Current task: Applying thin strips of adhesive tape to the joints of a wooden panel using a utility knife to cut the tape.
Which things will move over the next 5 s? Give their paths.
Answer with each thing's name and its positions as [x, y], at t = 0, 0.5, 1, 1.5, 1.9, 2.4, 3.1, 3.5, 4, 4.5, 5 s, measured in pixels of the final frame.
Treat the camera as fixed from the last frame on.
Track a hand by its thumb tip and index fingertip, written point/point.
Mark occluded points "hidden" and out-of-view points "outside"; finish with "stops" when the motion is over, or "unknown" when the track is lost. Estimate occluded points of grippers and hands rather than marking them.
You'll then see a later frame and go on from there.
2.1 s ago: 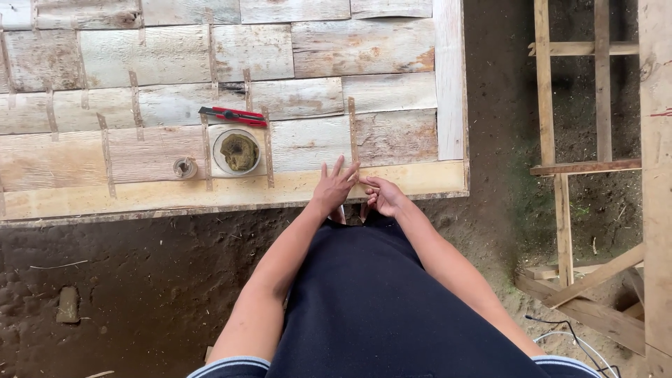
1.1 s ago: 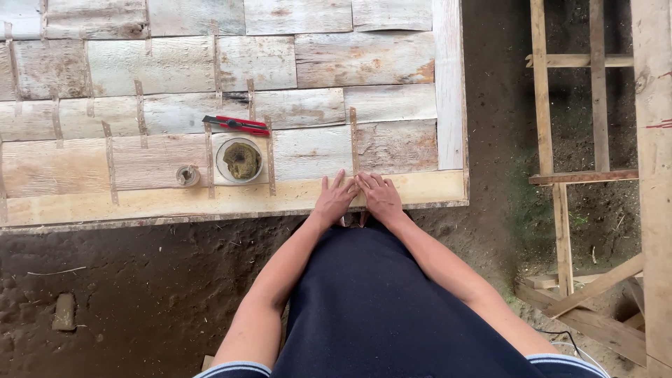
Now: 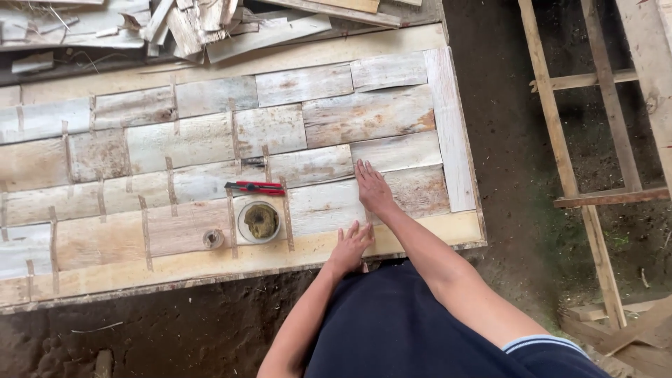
red utility knife: [256, 188] [256, 188] [256, 188] [256, 188] [256, 188] [256, 188] [256, 188] [253, 186] [265, 185] [322, 193] [331, 195]
small roll of brown tape: [213, 239] [213, 239] [213, 239] [213, 239] [213, 239] [213, 239] [213, 239] [212, 238] [218, 234] [229, 218] [233, 232]
left hand: [355, 253]/[374, 240] [355, 258]/[373, 240] [358, 257]/[373, 241] [346, 265]/[346, 261] [326, 338]/[327, 334] [287, 306]/[289, 305] [218, 260]/[207, 247] [222, 252]/[209, 228] [227, 238]/[216, 224] [240, 226]/[223, 209] [253, 234]/[232, 212]
right hand: [365, 185]/[354, 166] [369, 191]/[356, 175] [369, 199]/[360, 173] [359, 213]/[360, 179] [360, 213]/[358, 180] [349, 202]/[356, 180] [275, 196]/[271, 184] [271, 195]/[268, 182] [273, 196]/[275, 197] [327, 192]/[332, 180] [239, 239]/[232, 221]

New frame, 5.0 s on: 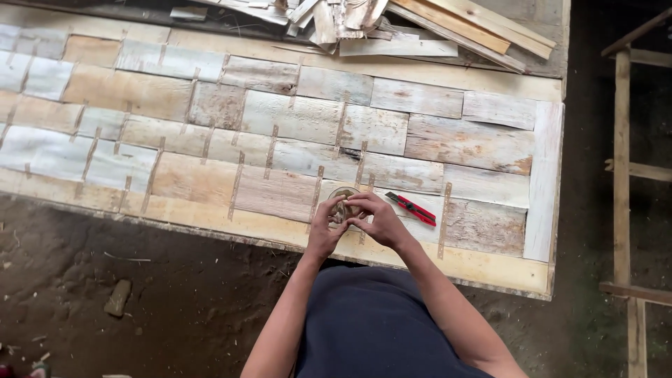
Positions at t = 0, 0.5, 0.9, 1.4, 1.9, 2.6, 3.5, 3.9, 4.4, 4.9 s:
small roll of brown tape: [339, 212] [342, 242] [342, 237] [332, 200] [323, 181] stops
strip of perforated brown tape: hidden hidden hidden hidden hidden hidden [343, 176] [347, 161] stops
left hand: [354, 219]/[342, 194] [351, 251]/[342, 223] [354, 248]/[348, 220] [339, 204]/[342, 181] [329, 179]/[335, 174] [325, 184]/[331, 177] [327, 176]/[334, 173] [327, 182]/[331, 168] [329, 182]/[336, 176] [329, 181]/[336, 177]
right hand: [349, 220]/[347, 202] [351, 248]/[347, 233] [353, 241]/[354, 234] [337, 195]/[340, 186] [338, 171]/[341, 162] [336, 175]/[341, 166] [345, 163]/[347, 167] [330, 170]/[333, 169] [341, 161]/[341, 159] [331, 169]/[334, 166]

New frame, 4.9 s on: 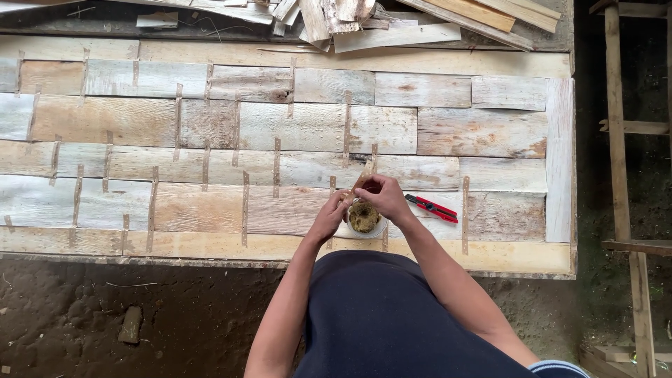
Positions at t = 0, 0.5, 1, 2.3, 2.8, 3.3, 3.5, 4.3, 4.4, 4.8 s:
small roll of brown tape: [344, 201] [346, 201] [344, 200] [316, 211] [311, 214] [305, 217] stops
strip of perforated brown tape: [364, 175] [363, 180] [361, 180] [379, 187] [359, 211] stops
left hand: [351, 198]/[356, 193] [351, 198]/[356, 199] [352, 196]/[354, 197] [326, 218]/[316, 204] [320, 218]/[323, 206] [356, 237]/[368, 218] [359, 238]/[365, 212] stops
right hand: [355, 190]/[357, 185] [351, 196]/[353, 190] [349, 198]/[350, 190] [369, 204]/[372, 197] [366, 218]/[363, 217] [367, 219]/[366, 219] [368, 219]/[366, 221] stops

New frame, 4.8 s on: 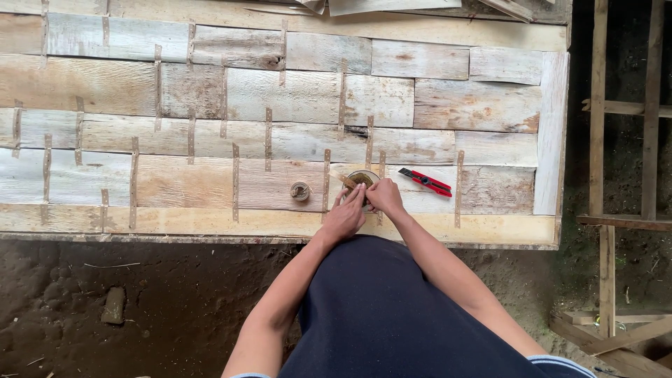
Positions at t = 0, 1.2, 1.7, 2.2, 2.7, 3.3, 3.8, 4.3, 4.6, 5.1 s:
strip of perforated brown tape: [352, 185] [364, 193] [372, 196] [389, 189] [399, 184] [387, 173] [386, 154] [384, 148] [380, 145] [382, 134]
left hand: [361, 214]/[364, 187] [361, 216]/[364, 185] [362, 218]/[364, 187] [365, 221]/[365, 183] [396, 186]/[402, 174] [384, 175]/[381, 157] [387, 158]/[375, 138] [375, 162]/[381, 135] [369, 157]/[375, 132] [369, 158]/[367, 131]
right hand: [368, 194]/[363, 199] [374, 198]/[369, 200] [383, 202]/[381, 203] [410, 198]/[408, 199] [404, 182]/[403, 196] [397, 168]/[397, 168] [392, 156]/[391, 153] [397, 145]/[396, 143] [395, 140]/[394, 137] [400, 115]/[400, 111]

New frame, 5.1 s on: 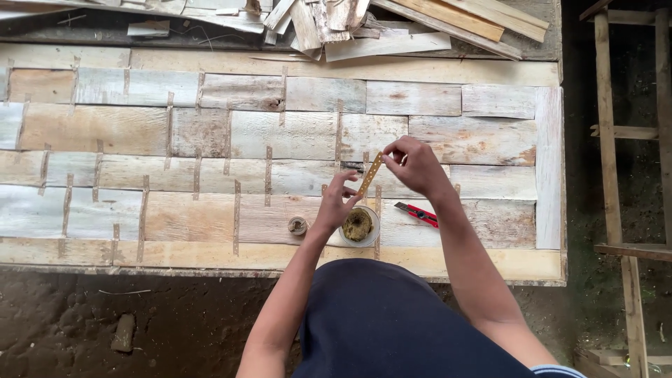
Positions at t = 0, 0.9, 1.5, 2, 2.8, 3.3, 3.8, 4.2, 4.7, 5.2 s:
strip of perforated brown tape: [370, 175] [370, 115] [368, 104] [367, 104] [367, 105] [366, 104] stops
left hand: [360, 197]/[357, 171] [369, 136]/[362, 135] [366, 118]/[359, 116] [366, 116]/[357, 115] [366, 119]/[358, 118] [366, 121]/[357, 119] [367, 116]/[359, 113] [367, 116]/[360, 112] [367, 118]/[361, 115] [364, 116]/[360, 107]
right hand: [384, 159]/[384, 155] [372, 85]/[372, 84] [368, 76]/[368, 74] [367, 77]/[368, 75] [366, 77]/[367, 75] [366, 74]/[370, 66] [366, 82]/[372, 74] [366, 79]/[373, 74] [362, 95]/[371, 75] [364, 104]/[371, 79]

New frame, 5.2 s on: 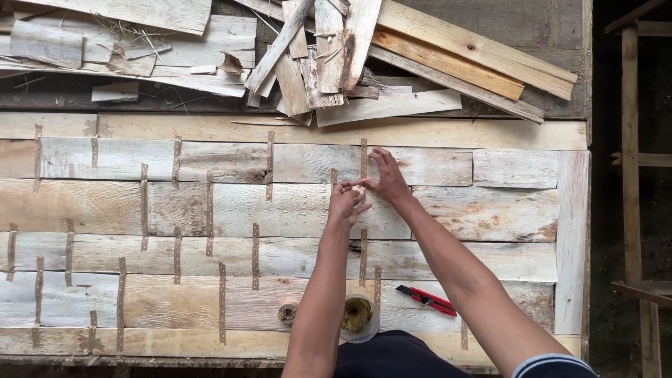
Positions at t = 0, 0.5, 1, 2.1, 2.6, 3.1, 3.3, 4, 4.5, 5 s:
red utility knife: [428, 300] [428, 300] [428, 300] [428, 300] [428, 300] [421, 306] [422, 312] [489, 359] [490, 373] [490, 373]
small roll of brown tape: [288, 313] [288, 313] [288, 313] [288, 313] [288, 313] [288, 313] [288, 313] [288, 321] [296, 318] [339, 352]
left hand: [358, 195]/[353, 184] [348, 211]/[359, 198] [359, 220]/[366, 201] [364, 230]/[372, 204] [332, 260]/[327, 257] [309, 315]/[300, 303] [306, 324]/[303, 311] [285, 330]/[279, 315] [299, 327]/[289, 308] [346, 353]/[333, 324]
right hand: [358, 183]/[366, 155] [355, 195]/[367, 162] [359, 197]/[358, 178] [358, 188]/[359, 168] [384, 244]/[388, 244] [415, 312]/[420, 294] [417, 308]/[421, 296] [453, 312]/[455, 311] [385, 330]/[381, 326] [345, 374]/[341, 349]

